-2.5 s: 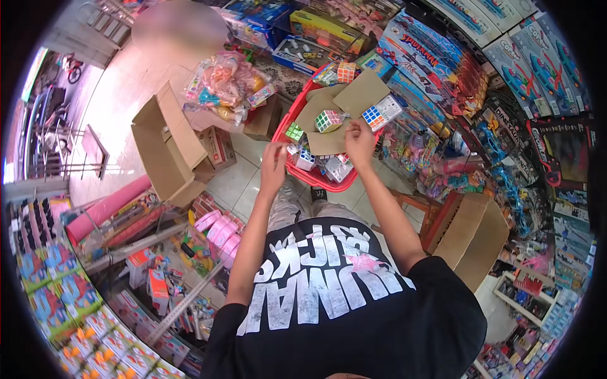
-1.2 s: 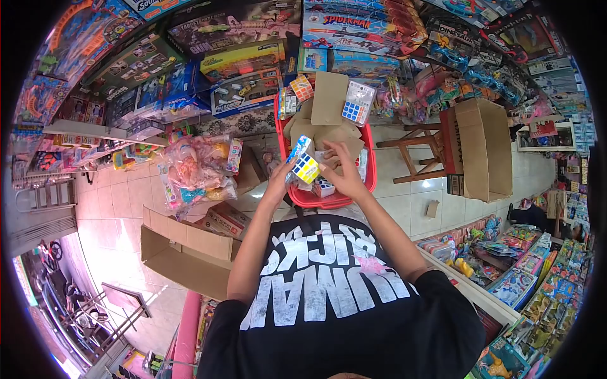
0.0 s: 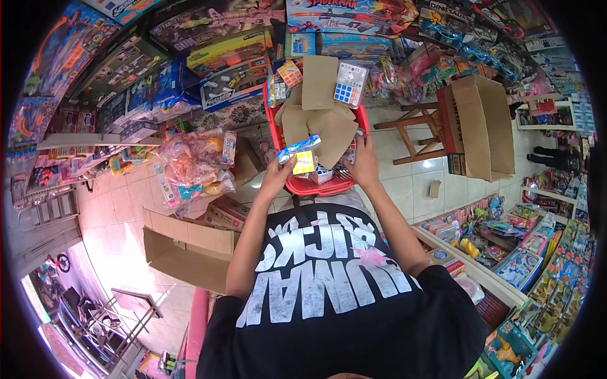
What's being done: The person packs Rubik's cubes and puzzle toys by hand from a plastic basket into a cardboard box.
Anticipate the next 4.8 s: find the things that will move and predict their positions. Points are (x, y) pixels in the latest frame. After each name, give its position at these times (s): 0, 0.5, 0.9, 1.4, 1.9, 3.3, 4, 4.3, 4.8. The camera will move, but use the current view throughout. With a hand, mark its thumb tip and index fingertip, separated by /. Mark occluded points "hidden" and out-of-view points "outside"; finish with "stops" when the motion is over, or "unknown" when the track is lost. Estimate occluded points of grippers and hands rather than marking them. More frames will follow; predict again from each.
puzzle cube in clear bag with blue header: (303, 161) (294, 157) (289, 159) (291, 155) (305, 165) hidden (463, 204) (486, 184) (497, 167)
puzzle cube on blue Magic card: hidden (318, 153) (317, 148) (337, 152) (330, 153) (405, 200) (452, 164) (472, 160) (487, 142)
left hand: (294, 156)/(296, 155) (283, 154)/(287, 150) (279, 156)/(283, 153) (281, 150)/(287, 148) (307, 157)/(306, 151) (417, 201)/(416, 201) (468, 179)/(465, 173) (489, 170)/(486, 163) (505, 149)/(502, 141)
right hand: (348, 158)/(358, 137) (320, 164)/(321, 143) (319, 161)/(324, 140) (343, 144)/(339, 146) (339, 166)/(341, 139) (412, 238)/(433, 219) (471, 215)/(480, 208) (494, 187)/(502, 184) (506, 166)/(510, 165)

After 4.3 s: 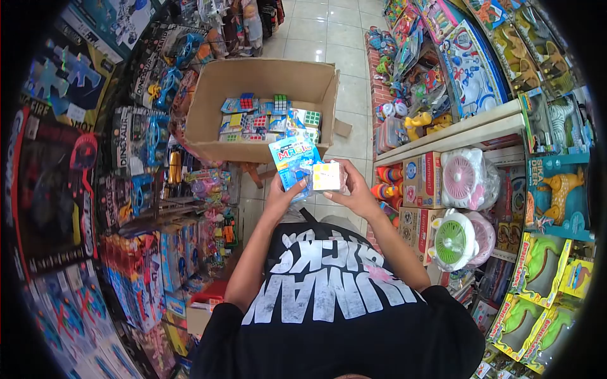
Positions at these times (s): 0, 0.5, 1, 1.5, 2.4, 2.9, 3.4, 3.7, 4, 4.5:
puzzle cube in clear bag with blue header: (326, 176) (313, 127) (276, 109) (278, 126) (277, 122) (277, 122) (277, 122) (277, 122) hidden hidden
puzzle cube on blue Magic card: (295, 167) (275, 127) (259, 122) (261, 147) (267, 128) (268, 138) (268, 138) hidden hidden hidden
left hand: (304, 181)/(297, 169) (280, 125)/(271, 117) (270, 114)/(251, 116) (266, 145)/(253, 145) (248, 106)/(239, 106) (369, 205)/(365, 212) (364, 217)/(366, 216) (365, 233)/(366, 229) (386, 241)/(385, 237) (374, 260)/(376, 256)
right hand: (327, 196)/(330, 163) (306, 133)/(311, 109) (281, 107)/(274, 91) (285, 122)/(267, 114) (265, 103)/(258, 103) (312, 83)/(311, 85) (337, 128)/(338, 125) (328, 173)/(328, 171) (324, 183)/(324, 181) (335, 181)/(337, 178)

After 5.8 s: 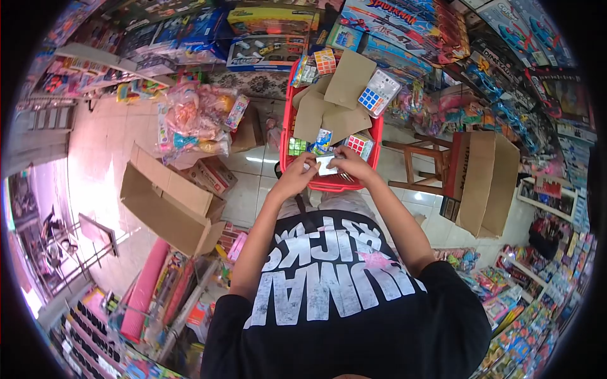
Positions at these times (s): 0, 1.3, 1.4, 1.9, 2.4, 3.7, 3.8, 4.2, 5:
small white-faced cube in clear wrapper: (325, 165) (277, 158) (292, 159) (349, 185) hidden hidden hidden hidden (478, 204)
green and yellow cube in clear bag: (298, 147) (316, 158) (316, 165) (357, 195) (420, 248) (480, 232) (487, 227) (497, 211) (472, 212)
left hand: (320, 169)/(315, 159) (277, 160)/(272, 149) (292, 161)/(288, 147) (344, 171)/(350, 161) (420, 251)/(424, 228) (487, 237)/(490, 219) (496, 231)/(494, 215) (500, 212)/(490, 199) (471, 202)/(472, 196)
right hand: (331, 166)/(335, 156) (327, 163)/(322, 164) (324, 165)/(324, 160) (365, 213)/(370, 188) (429, 258)/(442, 247) (490, 244)/(488, 239) (493, 240)/(491, 233) (507, 219)/(498, 212) (478, 207)/(474, 220)

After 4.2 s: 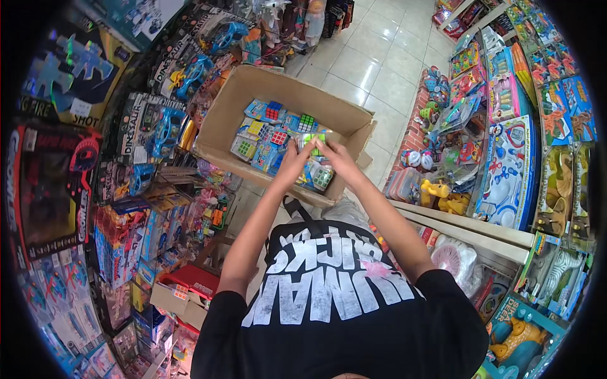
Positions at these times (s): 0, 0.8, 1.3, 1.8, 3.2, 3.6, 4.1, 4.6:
small white-faced cube in clear wrapper: hidden (323, 129) (331, 129) (342, 130) hidden hidden hidden hidden
green and yellow cube in clear bag: (312, 143) (336, 133) (328, 136) (328, 125) hidden hidden hidden hidden
Magic Cube clear blister pack, orange front: (215, 305) (215, 305) (215, 305) (215, 305) (215, 305) (215, 305) (215, 305) (209, 332)
left hand: (311, 142)/(298, 140) (321, 136)/(315, 129) (318, 142)/(324, 131) (268, 130)/(263, 125) (313, 322)/(314, 322) (258, 329)/(260, 327) (216, 331)/(213, 328) (203, 343)/(214, 332)
right hand: (318, 142)/(314, 140) (325, 134)/(347, 136) (326, 144)/(335, 140) (365, 119)/(361, 111) (347, 244)/(347, 243) (312, 253)/(314, 251) (208, 312)/(200, 309) (212, 347)/(208, 346)

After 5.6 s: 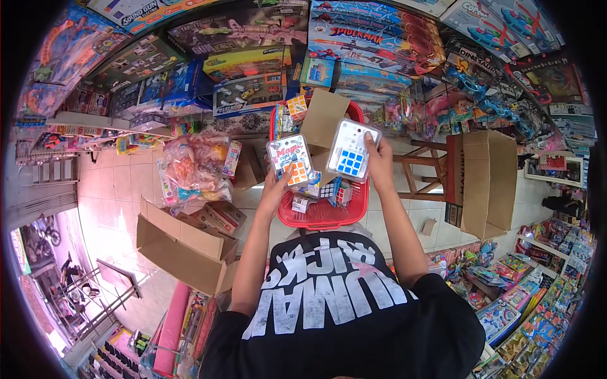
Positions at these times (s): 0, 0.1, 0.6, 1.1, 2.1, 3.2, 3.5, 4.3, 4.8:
Magic Cube clear blister pack, orange front: (290, 161) (295, 164) (301, 174) (292, 214) (456, 269) (500, 233) (504, 217) (472, 167) (473, 173)
Magic Cube clear blister pack, green front and blue back: (353, 152) (341, 160) (314, 196) (306, 229) (439, 253) (487, 215) (497, 207) (463, 161) (462, 164)
left hand: (290, 168)/(291, 162) (292, 169)/(293, 163) (291, 199)/(296, 182) (300, 248)/(303, 223) (442, 263)/(438, 246) (485, 217)/(487, 209) (501, 209)/(495, 200) (470, 169)/(459, 162) (465, 175)/(464, 164)
right hand: (366, 135)/(361, 135) (354, 140)/(347, 141) (322, 179)/(319, 177) (339, 227)/(339, 220) (448, 288)/(465, 273) (506, 244)/(503, 237) (511, 226)/(507, 221) (480, 172)/(479, 168) (478, 180)/(480, 173)

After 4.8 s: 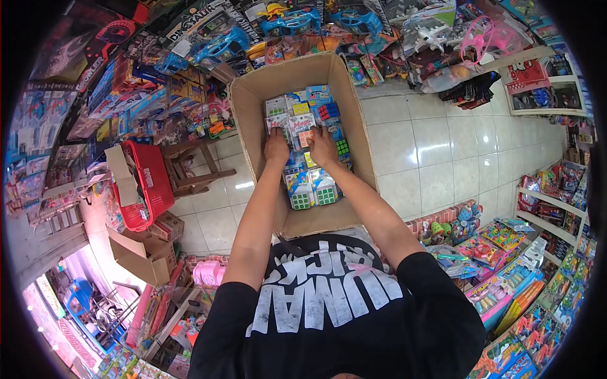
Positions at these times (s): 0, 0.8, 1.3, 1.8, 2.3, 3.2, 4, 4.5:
green-faced cube on blue Magic card: hidden hidden hidden hidden hidden (126, 209) (113, 206) (105, 213)
left hand: (282, 142)/(279, 128) (269, 250)/(263, 253) (256, 253)/(258, 254) (241, 273)/(244, 271) (245, 284)/(248, 281) (116, 220)/(119, 215) (110, 213)/(108, 206) (102, 216)/(104, 209)
right hand: (309, 140)/(314, 129) (367, 145)/(365, 145) (349, 215)/(348, 211) (297, 217)/(300, 215) (265, 217)/(270, 213) (123, 199)/(120, 193) (116, 201)/(115, 200) (117, 218)/(119, 215)

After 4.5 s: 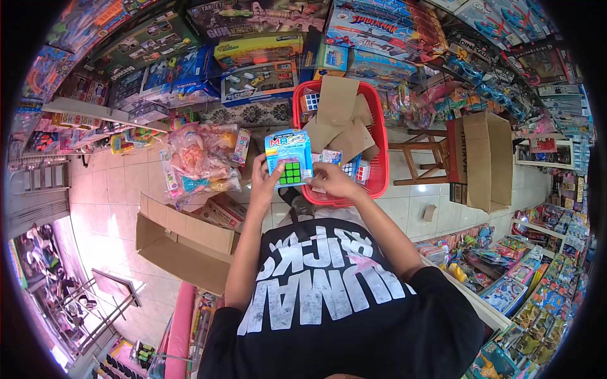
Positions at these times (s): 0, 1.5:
green-faced cube on blue Magic card: (289, 163) (302, 148)
red and white cube in clear wrapper: (321, 176) (297, 167)
right hand: (310, 178)/(310, 174) (330, 174)/(328, 169)

